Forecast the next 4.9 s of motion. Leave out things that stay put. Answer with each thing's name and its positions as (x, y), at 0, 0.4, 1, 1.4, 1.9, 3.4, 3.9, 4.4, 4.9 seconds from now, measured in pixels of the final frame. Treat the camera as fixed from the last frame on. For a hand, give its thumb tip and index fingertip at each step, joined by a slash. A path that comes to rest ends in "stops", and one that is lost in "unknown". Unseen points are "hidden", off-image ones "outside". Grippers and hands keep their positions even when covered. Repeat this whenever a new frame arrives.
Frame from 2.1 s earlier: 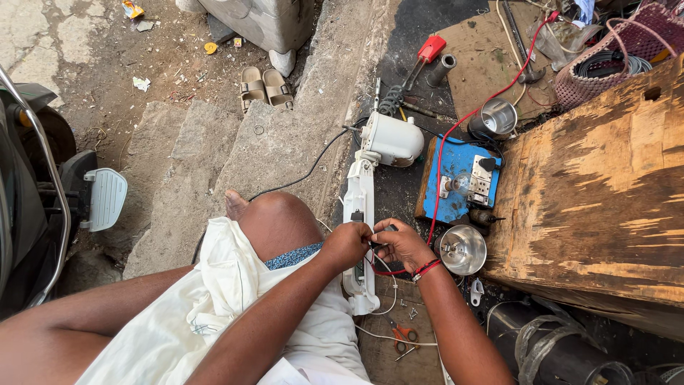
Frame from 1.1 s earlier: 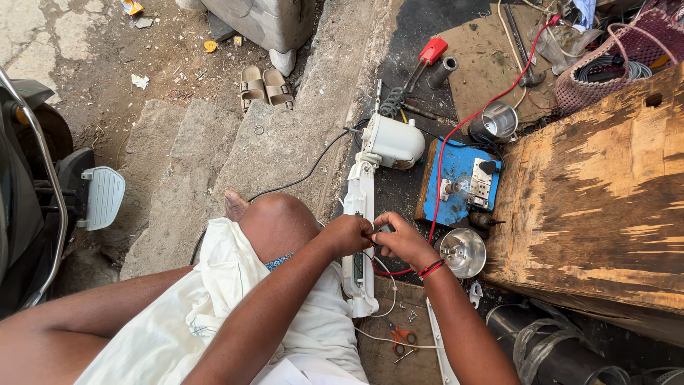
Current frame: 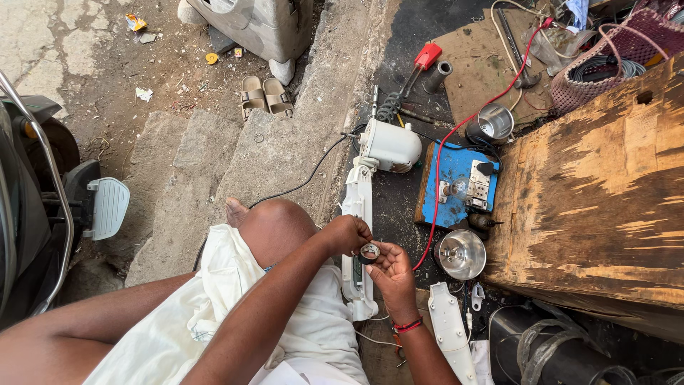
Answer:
black electrical tape roll: (370, 252) (354, 248) (359, 247) hidden hidden hidden hidden hidden hidden
bunch of thin red and white fan wires: (372, 243) (369, 245) (367, 250) (364, 252) (366, 254) stops
left hand: (374, 246)/(375, 244) (375, 237)/(378, 237) (367, 241)/(376, 237) (361, 244)/(363, 235) (366, 242)/(361, 248) (369, 246)/(370, 244) (370, 248)/(372, 242) (366, 248)/(361, 243) (365, 245)/(359, 246)
right hand: (365, 262)/(374, 238) (368, 267)/(374, 236) (369, 241)/(370, 230) (365, 242)/(370, 226) (366, 243)/(370, 230) (365, 244)/(365, 243) (367, 240)/(366, 239) (366, 244)/(361, 240) (367, 250)/(356, 240)

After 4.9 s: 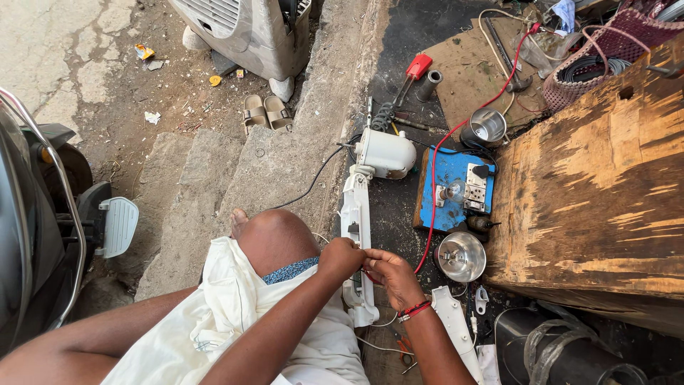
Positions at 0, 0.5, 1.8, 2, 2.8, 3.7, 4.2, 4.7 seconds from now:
right hand: (366, 255)/(356, 247) (364, 255)/(361, 244) (361, 256)/(365, 249) (365, 258)/(367, 246) (370, 257)/(371, 255) (363, 241)/(362, 242) (361, 257)/(360, 260) (357, 257)/(359, 261)

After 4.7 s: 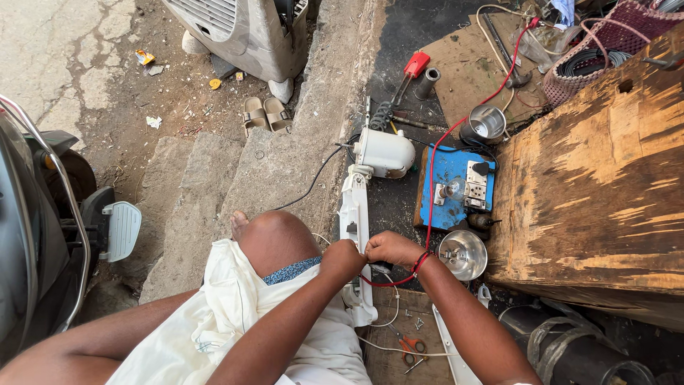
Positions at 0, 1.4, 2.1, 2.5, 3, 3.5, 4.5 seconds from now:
black electrical tape roll: (379, 267) hidden (373, 260) (356, 269) (354, 264) (357, 258) hidden
left hand: (369, 252)/(358, 250) (372, 251)/(371, 251) (375, 261)/(377, 257) (381, 250)/(375, 260) (366, 255)/(374, 248) (363, 255)/(375, 248) (364, 247)/(360, 244)
right hand: (357, 257)/(359, 261) (360, 255)/(358, 258) (359, 242)/(363, 256) (363, 252)/(359, 259) (369, 242)/(364, 248) (362, 245)/(358, 252) (360, 245)/(358, 250)

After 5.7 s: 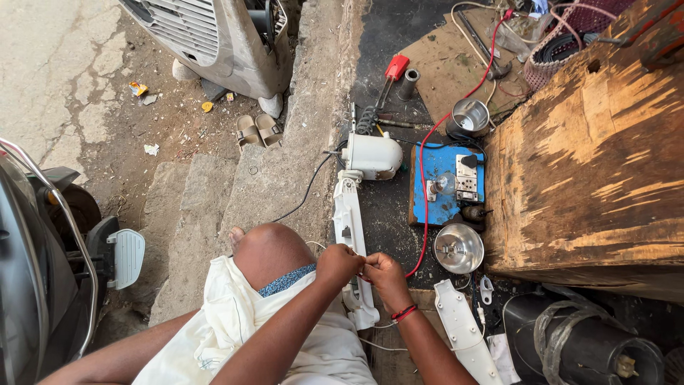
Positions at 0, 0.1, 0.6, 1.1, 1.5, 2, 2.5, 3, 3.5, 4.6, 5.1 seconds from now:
black electrical tape roll: hidden hidden hidden hidden (364, 257) (367, 255) (369, 269) (370, 272) (373, 276) (374, 275) hidden
right hand: (353, 254)/(352, 254) (352, 255)/(352, 253) (345, 262)/(343, 248) (342, 263)/(339, 255) (343, 264)/(350, 256) (351, 259)/(358, 254) (354, 257)/(349, 256) (354, 254)/(353, 258) (354, 260)/(353, 264) (354, 260)/(354, 263) (353, 265)/(352, 267)

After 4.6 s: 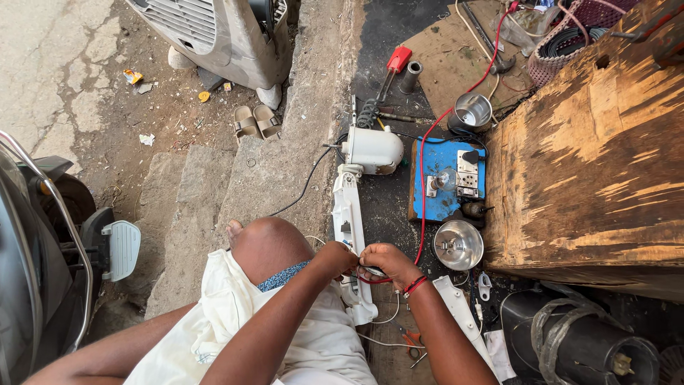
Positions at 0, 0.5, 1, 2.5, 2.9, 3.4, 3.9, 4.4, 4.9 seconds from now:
black electrical tape roll: (373, 271) hidden hidden (351, 268) hidden hidden hidden hidden hidden
right hand: (354, 255)/(353, 258) (352, 260)/(351, 262) (354, 263)/(354, 261) (362, 268)/(355, 260) (358, 248)/(354, 257) stops

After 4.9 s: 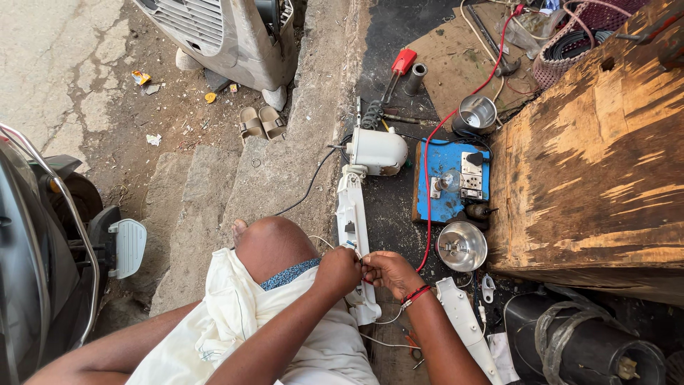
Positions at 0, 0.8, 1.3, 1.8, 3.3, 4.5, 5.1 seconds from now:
left hand: (365, 260)/(358, 262) (366, 254)/(352, 255) (359, 253)/(353, 255) (358, 244)/(354, 254) (367, 255)/(363, 260) (368, 253)/(365, 258) (373, 248)/(367, 267)
right hand: (359, 253)/(354, 257) (354, 262)/(346, 254) (348, 264)/(350, 260) (349, 252)/(347, 256) (359, 259)/(353, 261) (356, 254)/(355, 263) (366, 251)/(360, 262)

